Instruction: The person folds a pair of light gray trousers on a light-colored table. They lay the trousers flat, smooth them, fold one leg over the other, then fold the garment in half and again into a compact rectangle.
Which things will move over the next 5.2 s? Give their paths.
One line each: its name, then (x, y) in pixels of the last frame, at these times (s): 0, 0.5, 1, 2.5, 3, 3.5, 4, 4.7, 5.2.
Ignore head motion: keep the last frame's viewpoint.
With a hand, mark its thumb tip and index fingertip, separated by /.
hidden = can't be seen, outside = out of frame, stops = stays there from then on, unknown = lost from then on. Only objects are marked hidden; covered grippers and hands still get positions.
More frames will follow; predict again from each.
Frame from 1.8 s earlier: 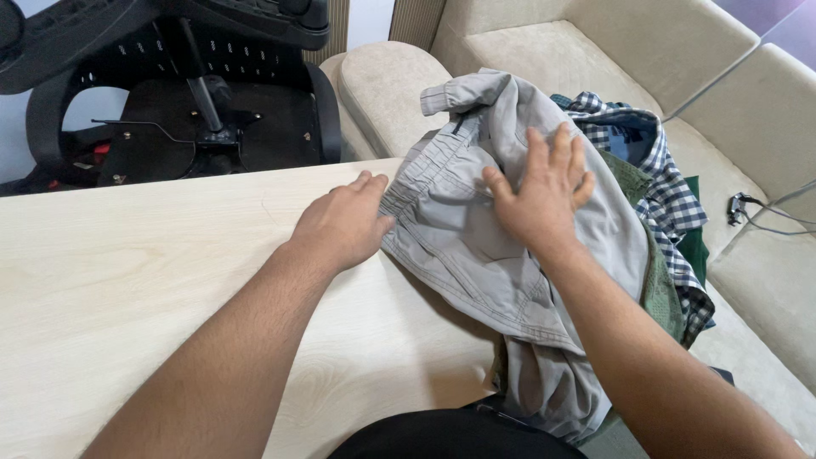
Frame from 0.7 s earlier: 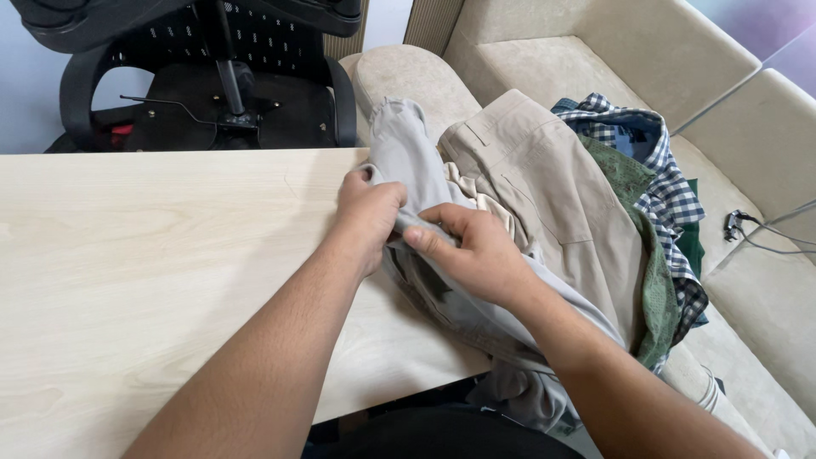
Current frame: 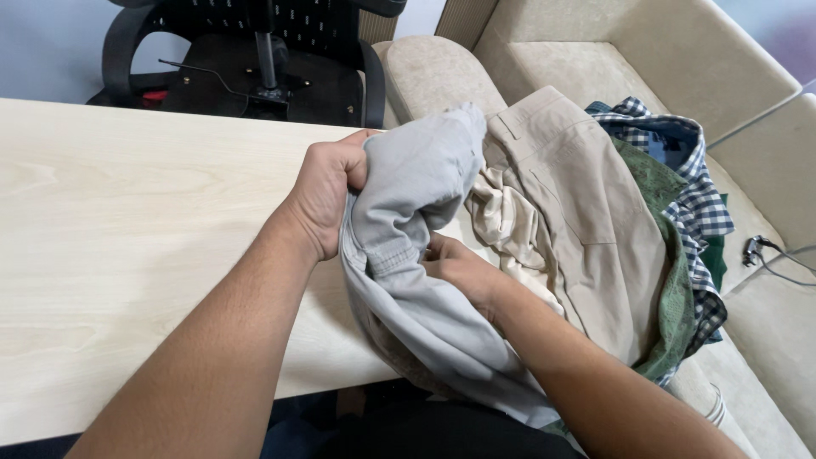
light gray drawstring trousers: (414, 274) (383, 279) (344, 286) (226, 328) (239, 359) (323, 318) (307, 333) (249, 338) (246, 340)
left hand: (364, 177)/(408, 152) (362, 191)/(342, 180) (286, 231)/(284, 198) (184, 303)/(210, 288) (263, 318)/(290, 277) (218, 307)/(122, 300) (157, 326)/(165, 292) outside outside
right hand: (401, 269)/(391, 247) (379, 246)/(366, 222) (368, 323)/(367, 260) (259, 297)/(290, 265) (304, 308)/(301, 284) (445, 218)/(413, 187) (456, 201)/(443, 191) (458, 210)/(441, 226) (467, 228)/(472, 248)

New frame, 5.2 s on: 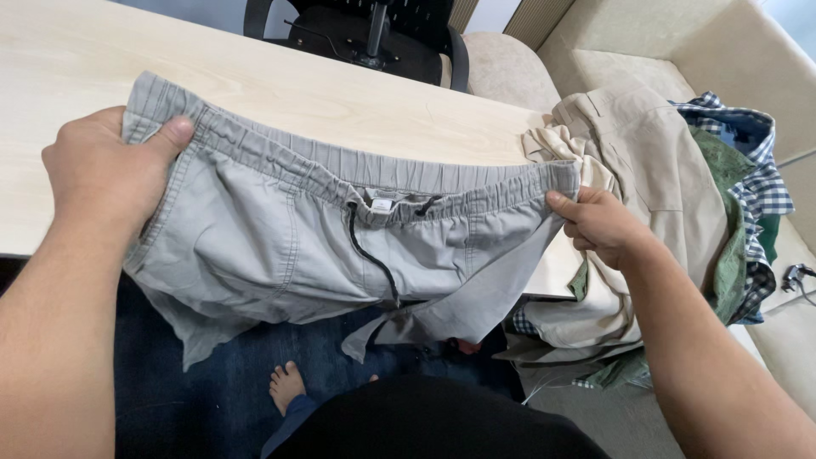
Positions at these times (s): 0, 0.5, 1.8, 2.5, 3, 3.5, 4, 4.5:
light gray drawstring trousers: (357, 255) (349, 234) (329, 247) (340, 240) (345, 243) (344, 235) (321, 232) (308, 220)
left hand: (185, 128)/(165, 137) (169, 37)/outside (252, 199)/(235, 157) (268, 230)/(250, 183) (263, 211)/(242, 166) (258, 225)/(228, 185) (289, 222)/(277, 179) (283, 214)/(258, 171)
right hand: (550, 196)/(551, 215) (500, 132)/(533, 97) (392, 265)/(411, 218) (397, 239)/(418, 199) (403, 227)/(420, 189) (483, 257)/(476, 220) (463, 210)/(432, 177) (332, 250)/(352, 207)

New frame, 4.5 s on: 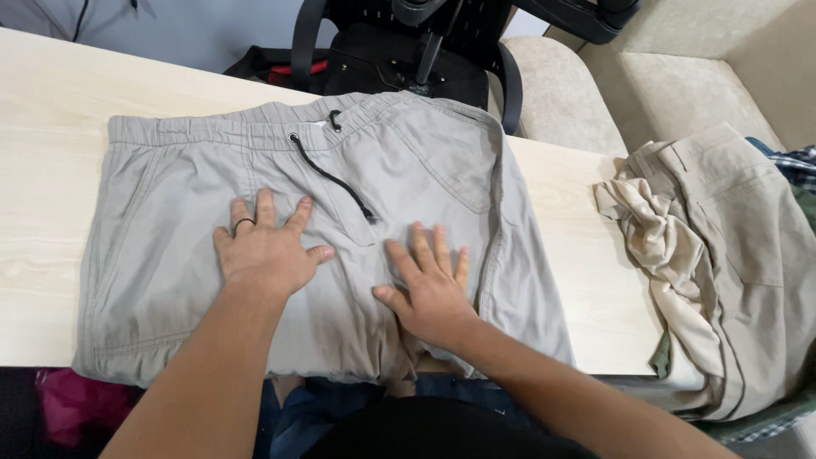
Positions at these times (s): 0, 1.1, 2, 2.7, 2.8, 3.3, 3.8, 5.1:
light gray drawstring trousers: (357, 255) (324, 236) (327, 234) (316, 230) (320, 227) (291, 207) (281, 196) (297, 195)
left hand: (332, 249)/(305, 200) (303, 242)/(311, 192) (308, 248)/(270, 192) (300, 228)/(253, 185) (299, 225)/(252, 182) (259, 206)/(203, 166) (252, 194)/(192, 156) (326, 213)/(306, 174)
right hand: (382, 288)/(401, 239) (346, 300)/(343, 240) (441, 206)/(428, 174) (384, 317)/(404, 321) (395, 303)/(405, 319) (428, 324)/(432, 320) (436, 302)/(432, 319) (458, 332)/(450, 322)

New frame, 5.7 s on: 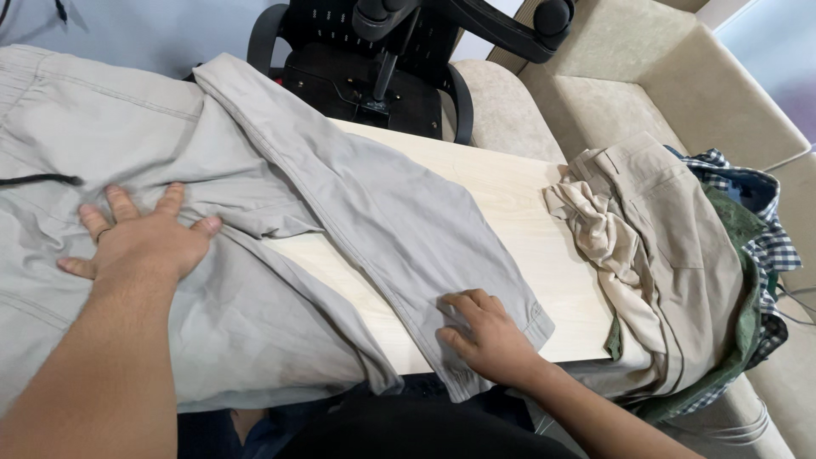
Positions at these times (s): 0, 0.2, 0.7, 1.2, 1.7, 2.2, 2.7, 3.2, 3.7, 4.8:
light gray drawstring trousers: (217, 210) (199, 214) (166, 218) (167, 232) (175, 224) (220, 216) (233, 219) (223, 227) (204, 227) (191, 222)
left hand: (216, 218)/(178, 189) (206, 215)/(157, 186) (159, 223)/(103, 192) (171, 248)/(134, 223) (208, 291)/(233, 277) (277, 242)/(279, 229) (238, 185)/(216, 177) (233, 244)/(217, 227) (147, 227)/(122, 209) (98, 270)/outside
right hand: (442, 336)/(446, 303) (440, 315)/(448, 284) (569, 151)/(562, 148) (357, 379)/(359, 350) (329, 394)/(320, 348) (311, 344)/(300, 320) (379, 259)/(363, 261) (444, 264)/(433, 242) (494, 258)/(487, 245) (469, 267)/(486, 226)

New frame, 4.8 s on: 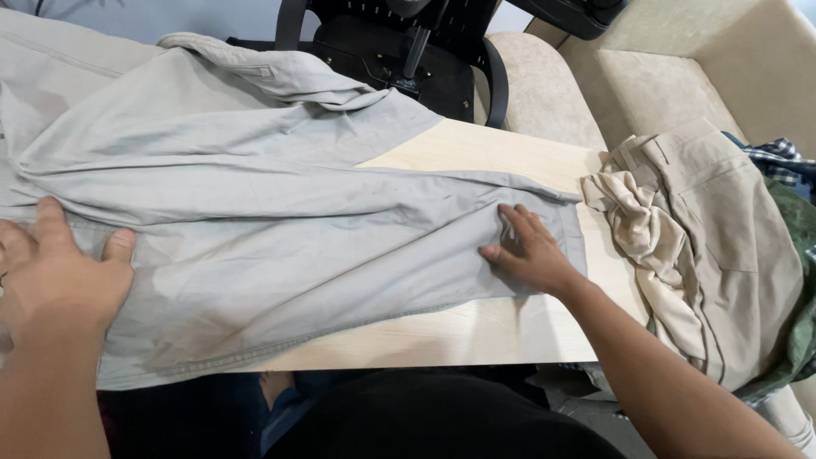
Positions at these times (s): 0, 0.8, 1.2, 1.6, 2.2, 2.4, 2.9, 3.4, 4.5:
light gray drawstring trousers: (217, 191) (220, 205) (228, 211) (244, 202) (236, 210) (224, 212) (232, 213) (254, 223) (271, 210)
left hand: (128, 235)/(31, 203) (138, 258)/(156, 196) (142, 197)/(141, 202) (192, 192)/(155, 139) (141, 158)/(62, 139) (94, 136)/(75, 159) (210, 238)/(170, 210) (257, 257)/(215, 225) (125, 293)/(71, 281)
right hand: (494, 249)/(513, 207) (489, 248)/(510, 216) (483, 256)/(498, 223) (494, 260)/(490, 221) (492, 259)/(485, 218) (487, 259)/(489, 216) (484, 259)/(518, 224) (508, 244)/(537, 207) (544, 240)/(563, 216)

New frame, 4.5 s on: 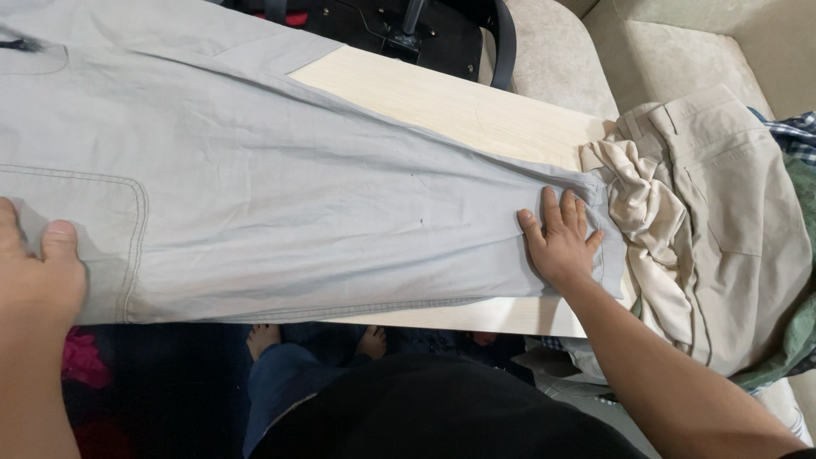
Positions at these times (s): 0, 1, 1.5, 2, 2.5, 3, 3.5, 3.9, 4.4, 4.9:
light gray drawstring trousers: (223, 159) (220, 161) (216, 184) (212, 187) (201, 177) (208, 170) (198, 163) (208, 169) stops
left hand: (60, 233)/(4, 216) outside unknown
right hand: (524, 215)/(549, 191) (509, 233)/(539, 205) (473, 219)/(480, 182) (440, 208)/(454, 166) (409, 192)/(432, 145) (442, 241)/(482, 183) (520, 198)/(541, 172) (450, 212)/(462, 177) (464, 219)/(440, 179) (464, 206)/(481, 161)

